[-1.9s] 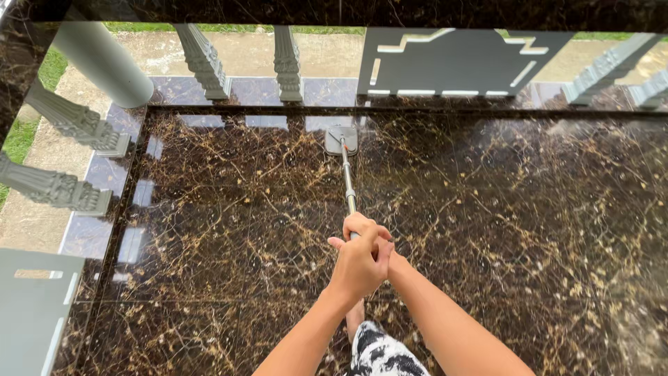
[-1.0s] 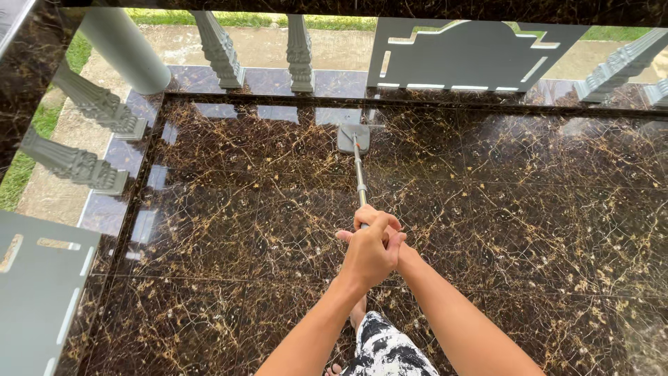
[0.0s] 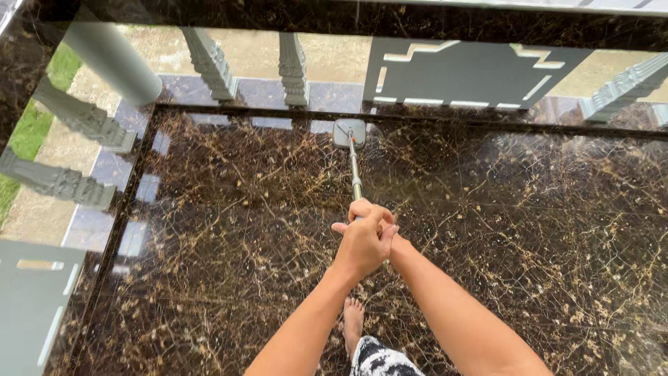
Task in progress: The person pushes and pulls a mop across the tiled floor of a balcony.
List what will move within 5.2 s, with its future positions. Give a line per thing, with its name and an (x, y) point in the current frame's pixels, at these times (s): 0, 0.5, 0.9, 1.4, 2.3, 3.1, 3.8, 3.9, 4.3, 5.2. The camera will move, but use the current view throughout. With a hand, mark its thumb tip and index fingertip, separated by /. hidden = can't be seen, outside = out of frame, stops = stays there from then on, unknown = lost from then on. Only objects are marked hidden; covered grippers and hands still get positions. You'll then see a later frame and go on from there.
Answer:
flat mop with grey head and metal handle: (354, 167) (376, 253) (372, 312) (381, 255) (405, 208) (412, 325) (431, 196) (431, 187) (430, 205) (442, 344)
left hand: (394, 228)/(390, 218) (424, 336)/(415, 323) outside (429, 349)/(426, 340) (445, 280)/(444, 272) outside (474, 268)/(474, 261) (475, 256)/(474, 249) (476, 274)/(472, 264) outside
right hand: (334, 230)/(353, 219) (352, 314)/(376, 306) (344, 362)/(370, 355) (358, 321)/(383, 317) (382, 274)/(405, 263) outside (411, 264)/(431, 252) (412, 253)/(429, 241) (409, 271)/(430, 258) outside

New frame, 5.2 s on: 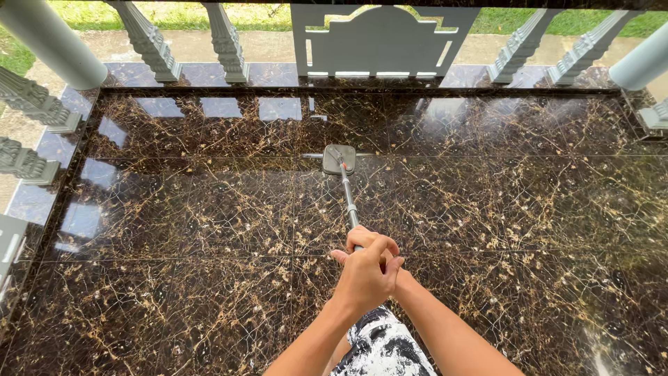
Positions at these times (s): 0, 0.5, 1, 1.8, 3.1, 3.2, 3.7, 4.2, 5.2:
flat mop with grey head and metal handle: (348, 192) (366, 126) (373, 92) (374, 178) (406, 97) (408, 98) (412, 147) (408, 204) (419, 141)
left hand: (399, 260)/(394, 251) (407, 178)/(406, 173) (414, 140)/(412, 135) (425, 241)/(419, 234) (449, 138)/(448, 135) (450, 139)/(448, 135) (462, 197)/(454, 190) (467, 273)/(457, 260) (446, 196)/(432, 202)
right hand: (333, 258)/(357, 251) (354, 192)/(374, 185) (363, 156)/(381, 147) (357, 245)/(382, 239) (398, 155)/(413, 147) (400, 158)/(415, 148) (397, 207)/(416, 195) (389, 265)/(410, 252) (539, 196)/(530, 197)

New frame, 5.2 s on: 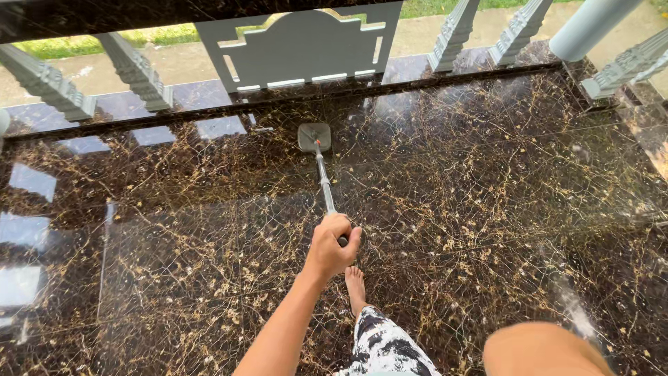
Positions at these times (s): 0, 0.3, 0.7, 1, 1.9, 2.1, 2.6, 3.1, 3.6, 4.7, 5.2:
flat mop with grey head and metal handle: (323, 172) (330, 139) (331, 129) (334, 154) (331, 226) (342, 181) (346, 120) (352, 157) (372, 231) (369, 117) (381, 142)
left hand: (358, 230)/(343, 240) (362, 190)/(349, 198) (373, 194)/(366, 200) (374, 212)/(362, 223) (377, 304)/(364, 317) (385, 251)/(376, 259) (387, 177)/(379, 183) (397, 213)/(389, 223) (430, 301)/(418, 309) (420, 166)/(417, 159) (434, 194)/(429, 188)
right hand: (376, 294)/(365, 298) (392, 202)/(376, 208) (371, 147)/(349, 151) (349, 194)/(336, 203) (321, 286)/(342, 287) (334, 243)/(350, 242) (341, 184)/(356, 177) (342, 218)/(365, 211) (358, 292)/(384, 285) (362, 181)/(381, 172) (373, 207)/(394, 198)

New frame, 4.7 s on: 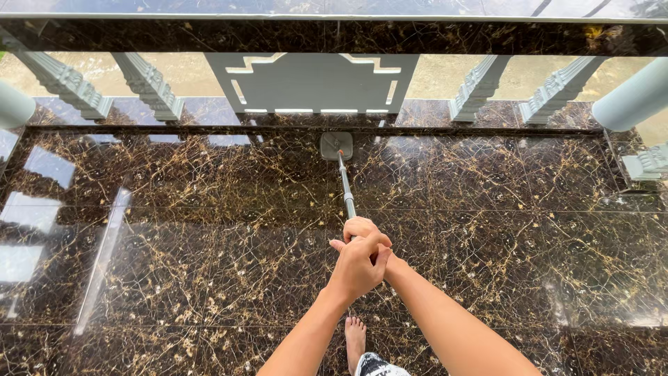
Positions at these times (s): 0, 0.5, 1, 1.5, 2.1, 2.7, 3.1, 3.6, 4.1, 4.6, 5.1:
flat mop with grey head and metal handle: (345, 183) (351, 214) (361, 309) (368, 316) (383, 196) (389, 211) (408, 305) (414, 342) (422, 242) (421, 200) (446, 275)
left hand: (388, 250)/(385, 243) (398, 288)/(392, 279) outside outside (425, 263)/(425, 257) (434, 280)/(428, 272) outside outside (485, 327)/(486, 321) (474, 273)/(472, 263) (507, 366)/(500, 355)
right hand: (331, 247)/(354, 240) (334, 283)/(360, 276) (339, 370)/(367, 365) (344, 373)/(371, 369) (365, 262)/(386, 256) (368, 277)/(392, 269) (384, 365)/(411, 365) outside (402, 306)/(422, 299) (405, 266)/(424, 256) (424, 345)/(449, 336)

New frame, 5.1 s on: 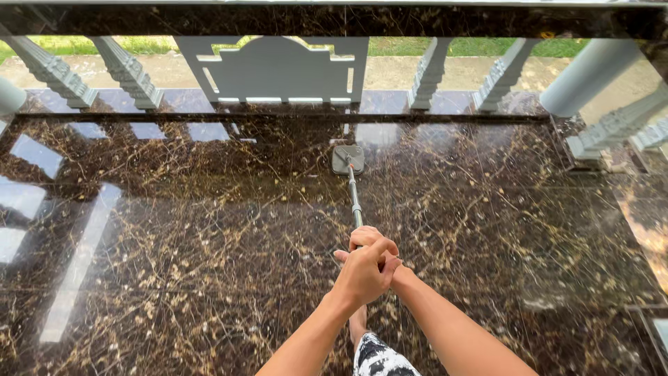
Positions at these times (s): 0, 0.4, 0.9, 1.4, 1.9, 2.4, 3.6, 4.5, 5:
flat mop with grey head and metal handle: (354, 193) (352, 253) (358, 220) (368, 150) (378, 161) (396, 238) (397, 178) (414, 188) (443, 262)
left hand: (397, 260)/(392, 252) (405, 342)/(398, 327) (408, 300)/(404, 290) (414, 204)/(411, 197) (428, 217)/(424, 208) (459, 323)/(451, 313) (444, 239)/(440, 233) (463, 253)/(456, 244) (508, 349)/(496, 335)
right hand: (339, 257)/(361, 250) (334, 318)/(360, 313) (340, 284)/(366, 280) (357, 207)/(376, 200) (367, 219)/(388, 213) (381, 303)/(404, 300) (383, 238)/(402, 234) (394, 253)/(414, 246) (420, 329)/(442, 322)

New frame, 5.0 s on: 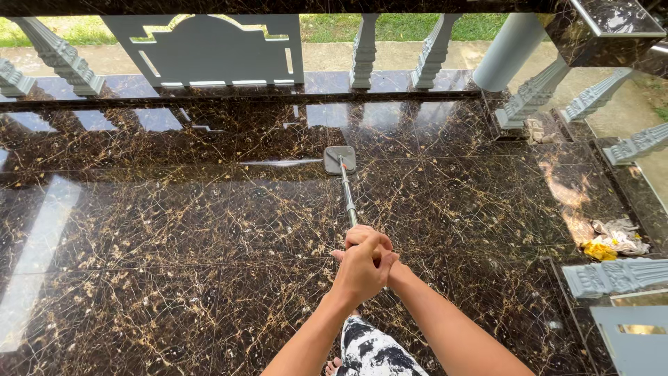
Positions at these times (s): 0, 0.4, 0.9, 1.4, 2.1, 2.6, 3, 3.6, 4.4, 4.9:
flat mop with grey head and metal handle: (348, 193) (352, 195) (354, 148) (352, 108) (380, 153) (388, 196) (391, 192) (390, 122) (402, 122) (428, 191)
left hand: (394, 256)/(387, 247) (399, 256)/(394, 247) (392, 205)/(388, 199) (388, 157)/(386, 152) (428, 212)/(421, 204) (446, 261)/(437, 252) (451, 258)/(443, 249) (435, 175)/(431, 169) (449, 168)/(443, 163) (490, 253)/(481, 246)
right hand: (334, 256)/(353, 249) (339, 255)/(359, 250) (342, 210)/(357, 202) (344, 167)/(359, 159) (370, 217)/(386, 207) (378, 258)/(397, 252) (378, 255)/(399, 251) (382, 180)/(399, 176) (391, 180)/(407, 174) (411, 254)/(432, 248)

